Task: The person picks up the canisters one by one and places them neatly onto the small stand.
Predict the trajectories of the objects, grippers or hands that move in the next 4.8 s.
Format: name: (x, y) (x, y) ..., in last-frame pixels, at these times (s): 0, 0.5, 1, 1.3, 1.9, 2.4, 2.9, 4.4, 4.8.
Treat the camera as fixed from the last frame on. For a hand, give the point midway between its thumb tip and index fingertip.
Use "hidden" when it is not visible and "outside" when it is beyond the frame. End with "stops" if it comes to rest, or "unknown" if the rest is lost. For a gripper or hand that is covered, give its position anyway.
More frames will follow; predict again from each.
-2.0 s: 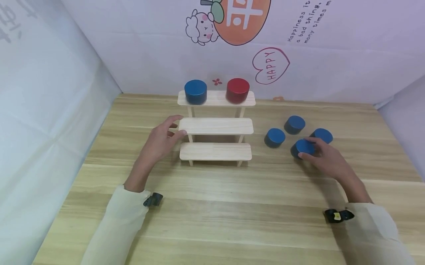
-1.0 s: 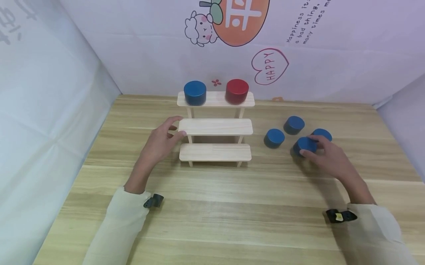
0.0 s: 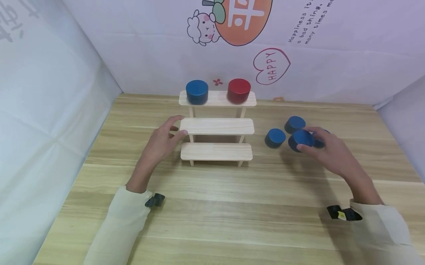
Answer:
blue round canister: (301, 141) (294, 138) (281, 137) (272, 136) (258, 131) (247, 127) (236, 125) (204, 122) (200, 122)
right hand: (305, 136) (296, 136) (283, 135) (273, 134) (260, 128) (249, 124) (237, 123) (203, 120) (201, 119)

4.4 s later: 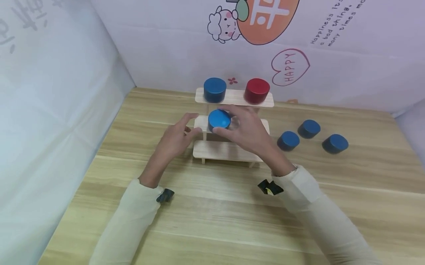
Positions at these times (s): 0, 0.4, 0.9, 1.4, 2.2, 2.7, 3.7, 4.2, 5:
right hand: (220, 119) (217, 118) (216, 118) (216, 118) (232, 117) (250, 119) (288, 128) (309, 133) (344, 136)

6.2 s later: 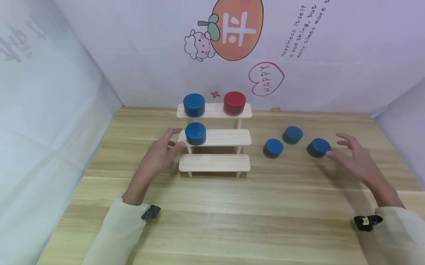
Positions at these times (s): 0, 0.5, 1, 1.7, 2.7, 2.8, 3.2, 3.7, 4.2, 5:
right hand: (337, 141) (336, 142) (336, 144) (332, 142) (324, 143) (323, 144) (323, 144) (327, 145) (329, 142) (324, 139)

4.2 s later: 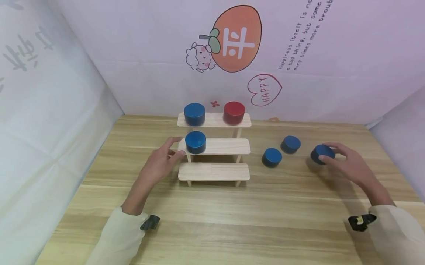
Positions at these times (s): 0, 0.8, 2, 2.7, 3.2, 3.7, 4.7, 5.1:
blue round canister: (323, 155) (317, 152) (296, 145) (277, 145) (266, 147) (256, 148) (241, 144) (238, 144)
right hand: (326, 150) (322, 147) (299, 141) (280, 142) (268, 143) (258, 144) (243, 141) (240, 140)

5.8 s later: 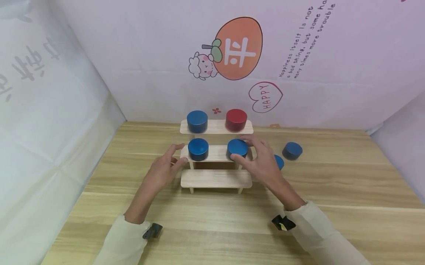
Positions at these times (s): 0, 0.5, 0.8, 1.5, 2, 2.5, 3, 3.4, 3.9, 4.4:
left hand: (190, 151) (190, 152) (190, 152) (193, 152) (194, 159) (192, 166) (192, 172) (190, 174) stops
right hand: (239, 147) (239, 146) (239, 147) (248, 148) (257, 149) (269, 152) (280, 153) (293, 152) (306, 150) (310, 149)

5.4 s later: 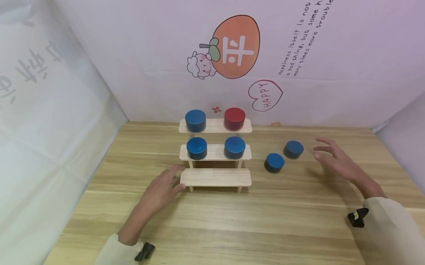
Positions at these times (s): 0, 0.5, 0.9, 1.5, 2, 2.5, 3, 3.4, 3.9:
blue round canister: (294, 149) (294, 149) (294, 149) (293, 149) (295, 152) (299, 152) (303, 152) (303, 156) (298, 158)
right hand: (321, 145) (311, 143) (302, 143) (296, 145) (297, 148) (302, 147) (306, 148) (307, 152) (300, 154)

